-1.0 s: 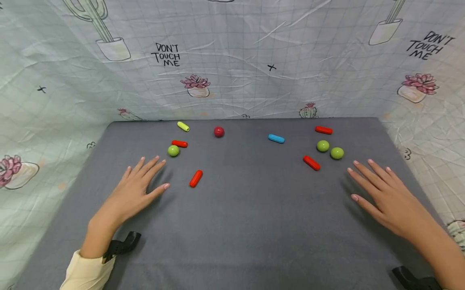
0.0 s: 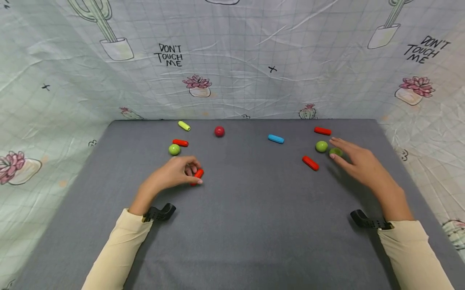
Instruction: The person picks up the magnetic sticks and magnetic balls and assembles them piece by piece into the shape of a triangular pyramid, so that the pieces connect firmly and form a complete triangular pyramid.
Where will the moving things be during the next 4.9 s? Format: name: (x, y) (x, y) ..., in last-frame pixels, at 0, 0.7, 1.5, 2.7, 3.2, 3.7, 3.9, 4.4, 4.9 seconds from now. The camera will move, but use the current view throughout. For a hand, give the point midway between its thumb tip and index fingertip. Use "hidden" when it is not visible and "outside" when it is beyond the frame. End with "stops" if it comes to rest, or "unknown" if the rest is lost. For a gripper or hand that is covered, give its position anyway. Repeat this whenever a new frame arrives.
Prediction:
red magnetic stick: (198, 176) (198, 174) (198, 174) (199, 175) (204, 170) (218, 160) (219, 159) (222, 159) (228, 158)
green magnetic ball: (321, 147) (321, 147) (319, 149) (319, 146) (319, 146) (308, 143) (307, 143) (301, 144) (296, 146)
left hand: (199, 176) (194, 178) (195, 178) (195, 177) (201, 172) (215, 162) (216, 160) (220, 159) (224, 156)
right hand: (329, 149) (324, 146) (321, 149) (319, 146) (318, 145) (309, 143) (307, 143) (302, 144) (296, 146)

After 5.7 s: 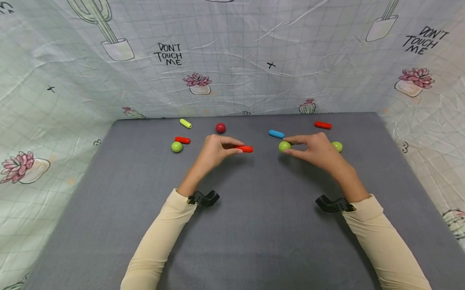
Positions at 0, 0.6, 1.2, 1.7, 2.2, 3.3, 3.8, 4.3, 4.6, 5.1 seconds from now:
red magnetic stick: (245, 149) (252, 149) (255, 150) (257, 151) (257, 153) (254, 162) (256, 162) (257, 152) (256, 151) (254, 150)
green magnetic ball: (284, 147) (275, 151) (272, 154) (271, 155) (270, 157) (265, 167) (266, 168) (263, 158) stops
left hand: (242, 149) (250, 148) (253, 149) (255, 150) (254, 152) (252, 160) (254, 160) (258, 156) (260, 158) (262, 157)
right hand: (284, 147) (273, 151) (270, 155) (268, 156) (269, 158) (264, 168) (266, 170) (262, 159) (261, 157) (269, 154)

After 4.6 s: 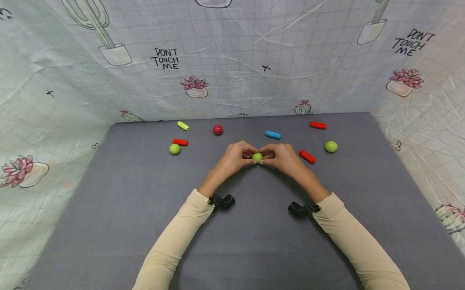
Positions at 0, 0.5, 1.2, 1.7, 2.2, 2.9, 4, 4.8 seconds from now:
red magnetic stick: (253, 152) (251, 151) (258, 145) stops
red magnetic stick: (307, 156) (307, 156) (307, 156) (307, 156) (306, 156) (306, 156) (306, 156) (296, 156)
right hand: (258, 158) (266, 154) (291, 150) (307, 156) (308, 158) (308, 158) (309, 158) (297, 157)

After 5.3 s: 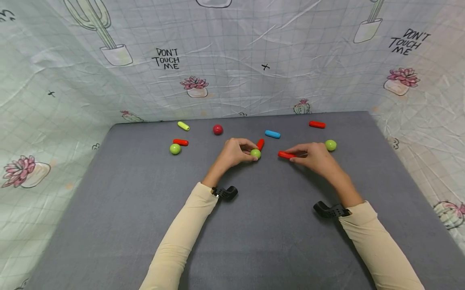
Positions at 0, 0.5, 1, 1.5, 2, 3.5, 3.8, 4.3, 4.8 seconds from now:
red magnetic stick: (286, 155) (283, 156) (280, 156) (279, 156) (276, 156) (272, 156) (268, 157) stops
right hand: (287, 156) (284, 156) (282, 156) (281, 156) (278, 157) (273, 157) (270, 158) stops

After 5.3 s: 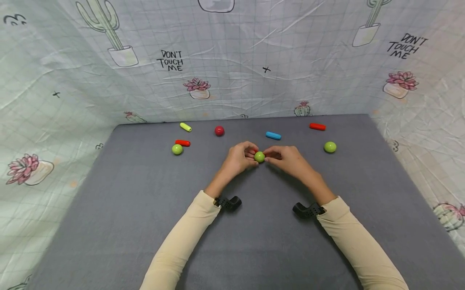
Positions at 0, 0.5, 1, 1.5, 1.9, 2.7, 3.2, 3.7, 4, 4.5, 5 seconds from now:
green magnetic ball: (177, 149) (177, 149) (177, 149) (177, 149) (178, 150) (197, 151) (215, 153) (226, 155) (231, 156) (236, 156) (239, 157)
left hand: (257, 157) (258, 159) (213, 141) (176, 141) (178, 148) (198, 151) (216, 154) (228, 156) (233, 158) (238, 158) (242, 159)

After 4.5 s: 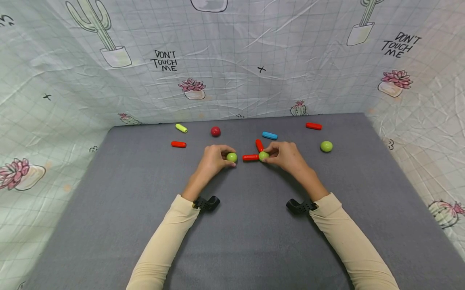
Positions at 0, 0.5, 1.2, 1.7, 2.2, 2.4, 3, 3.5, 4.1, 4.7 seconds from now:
green magnetic ball: (264, 156) (263, 157) (263, 157) (260, 160) (259, 160) (258, 160) (255, 164) (252, 166) (252, 168) (249, 169)
red magnetic stick: (259, 146) (260, 145) (260, 145) (263, 149) (262, 150) (262, 150) (262, 155) (261, 158) (262, 160) (260, 161)
green magnetic ball: (232, 157) (236, 158) (238, 158) (236, 150) stops
left hand: (234, 159) (239, 160) (238, 157) (236, 147) stops
right hand: (262, 158) (262, 158) (262, 158) (258, 163) (258, 163) (258, 162) (275, 150) (276, 143) (272, 136) (271, 136)

